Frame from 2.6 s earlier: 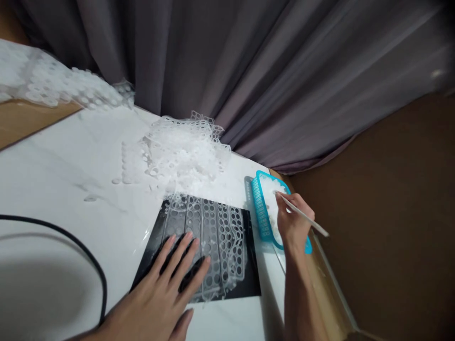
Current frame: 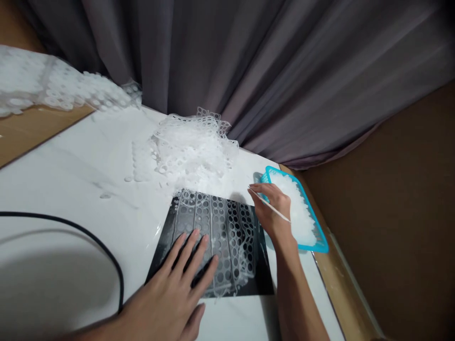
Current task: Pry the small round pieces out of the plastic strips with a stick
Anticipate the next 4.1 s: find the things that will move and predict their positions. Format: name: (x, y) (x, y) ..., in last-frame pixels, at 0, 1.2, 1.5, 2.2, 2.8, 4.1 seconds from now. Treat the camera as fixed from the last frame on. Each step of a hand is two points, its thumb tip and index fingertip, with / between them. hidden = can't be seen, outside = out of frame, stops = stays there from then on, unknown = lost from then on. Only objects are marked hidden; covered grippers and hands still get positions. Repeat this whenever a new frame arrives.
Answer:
white flat stick: (270, 207) (217, 210) (216, 211) (206, 215) (229, 179) (219, 189)
right hand: (250, 190)/(247, 192) (196, 196)/(194, 203) (196, 197)/(193, 203) (196, 192)/(191, 199) (205, 177)/(211, 183) (195, 186)/(197, 189)

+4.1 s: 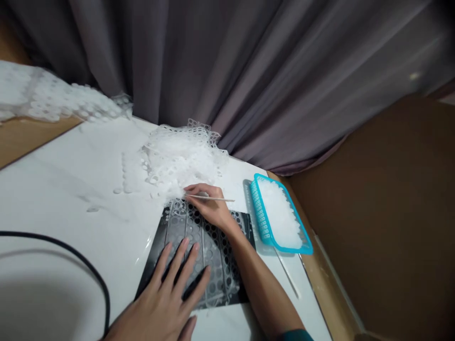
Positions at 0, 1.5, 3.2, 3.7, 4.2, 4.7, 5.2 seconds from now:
white flat stick: (210, 198) (213, 178) (327, 213) (297, 268) (266, 296) (272, 303) (288, 304)
perforated translucent plastic sheet: (200, 254) (200, 254) (200, 254) (200, 254) (207, 255) (208, 257) (219, 258)
left hand: (205, 314)/(212, 269) (202, 318)/(211, 271) (197, 291)/(210, 270) unknown
right hand: (187, 196)/(188, 198) (189, 181)/(196, 187) (293, 204)/(295, 203) (286, 227)/(285, 229) (257, 252)/(258, 262) (259, 250)/(260, 261) (271, 250)/(268, 261)

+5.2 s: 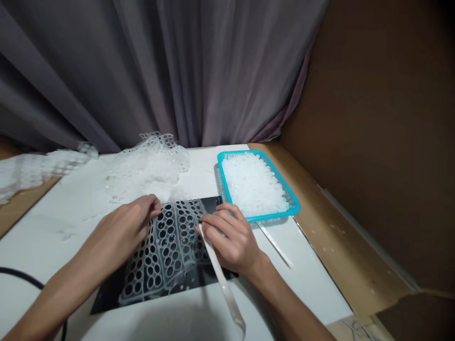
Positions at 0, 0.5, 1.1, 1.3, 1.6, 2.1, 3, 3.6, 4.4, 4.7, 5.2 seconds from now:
white flat stick: (221, 277) (220, 264) (217, 263) (214, 268) (216, 264) (187, 229) (181, 307) (184, 288) (185, 260) (183, 263) (185, 226)
perforated translucent plastic sheet: (165, 248) (163, 221) (154, 188) (153, 174) (150, 151) (155, 160) (149, 161) stops
left hand: (152, 213)/(152, 216) (141, 193)/(137, 197) (127, 153)/(125, 157) (122, 134)/(119, 138) (126, 103)/(122, 103) (131, 140)/(133, 135) (142, 313)/(161, 311) (143, 294)/(166, 292) (150, 271)/(168, 267) (145, 271)/(163, 269) (163, 230)/(165, 236)
right hand: (200, 227)/(203, 238) (200, 227)/(199, 234) (197, 232)/(194, 237) (195, 234)/(191, 241) (196, 233)/(192, 240) (190, 251)/(186, 249) (217, 309)/(198, 313) (212, 273)/(208, 283) (212, 247)/(206, 257) (213, 252)/(205, 261) (213, 222)/(205, 228)

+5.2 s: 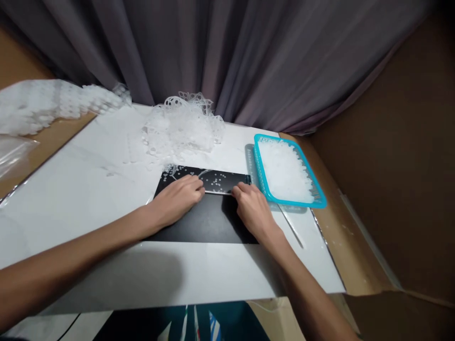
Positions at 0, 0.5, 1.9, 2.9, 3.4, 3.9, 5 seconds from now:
white flat stick: (219, 193) (219, 215) (206, 202) (179, 198) (158, 245) (144, 271) (153, 262)
left hand: (202, 191)/(200, 197) (194, 211)/(200, 214) unknown
right hand: (244, 196)/(235, 199) (254, 216)/(243, 220) (237, 205)/(226, 208) (207, 206)/(198, 211) (197, 249)/(179, 253) (195, 276)/(166, 269) (189, 255)/(179, 261)

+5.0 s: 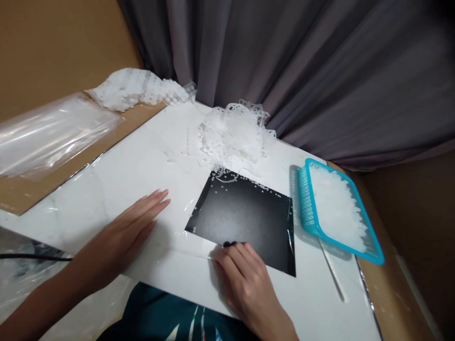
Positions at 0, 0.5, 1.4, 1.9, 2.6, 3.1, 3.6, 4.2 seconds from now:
white flat stick: (196, 254) (206, 239) (198, 235) (197, 218) (217, 192) (232, 175) (219, 188) (223, 175)
left hand: (150, 226)/(167, 204) (165, 225)/(179, 211) (156, 230)/(175, 225) (166, 211)/(180, 210) (201, 168)/(205, 162) (183, 159)/(187, 158) (200, 182)/(207, 182) (203, 167)/(208, 172)
right hand: (230, 260)/(218, 263) (233, 246)/(224, 247) (218, 244)/(219, 260) (217, 227)/(215, 237) (236, 204)/(233, 211) (251, 188)/(244, 191) (237, 198)/(233, 203) (239, 185)/(236, 187)

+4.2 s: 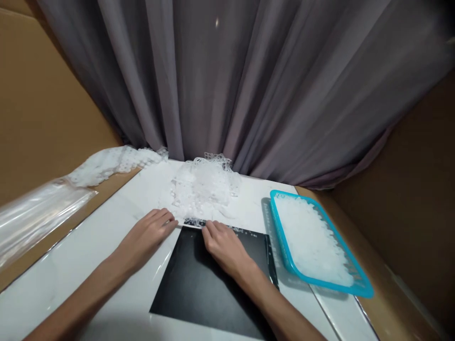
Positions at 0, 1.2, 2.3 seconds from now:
white flat stick: (193, 227) (232, 238) (236, 240)
left hand: (171, 225)/(178, 227) (219, 247)/(221, 239) (216, 242)/(224, 245)
right hand: (211, 234)/(207, 238) (258, 248)/(247, 242) (258, 250)/(252, 249)

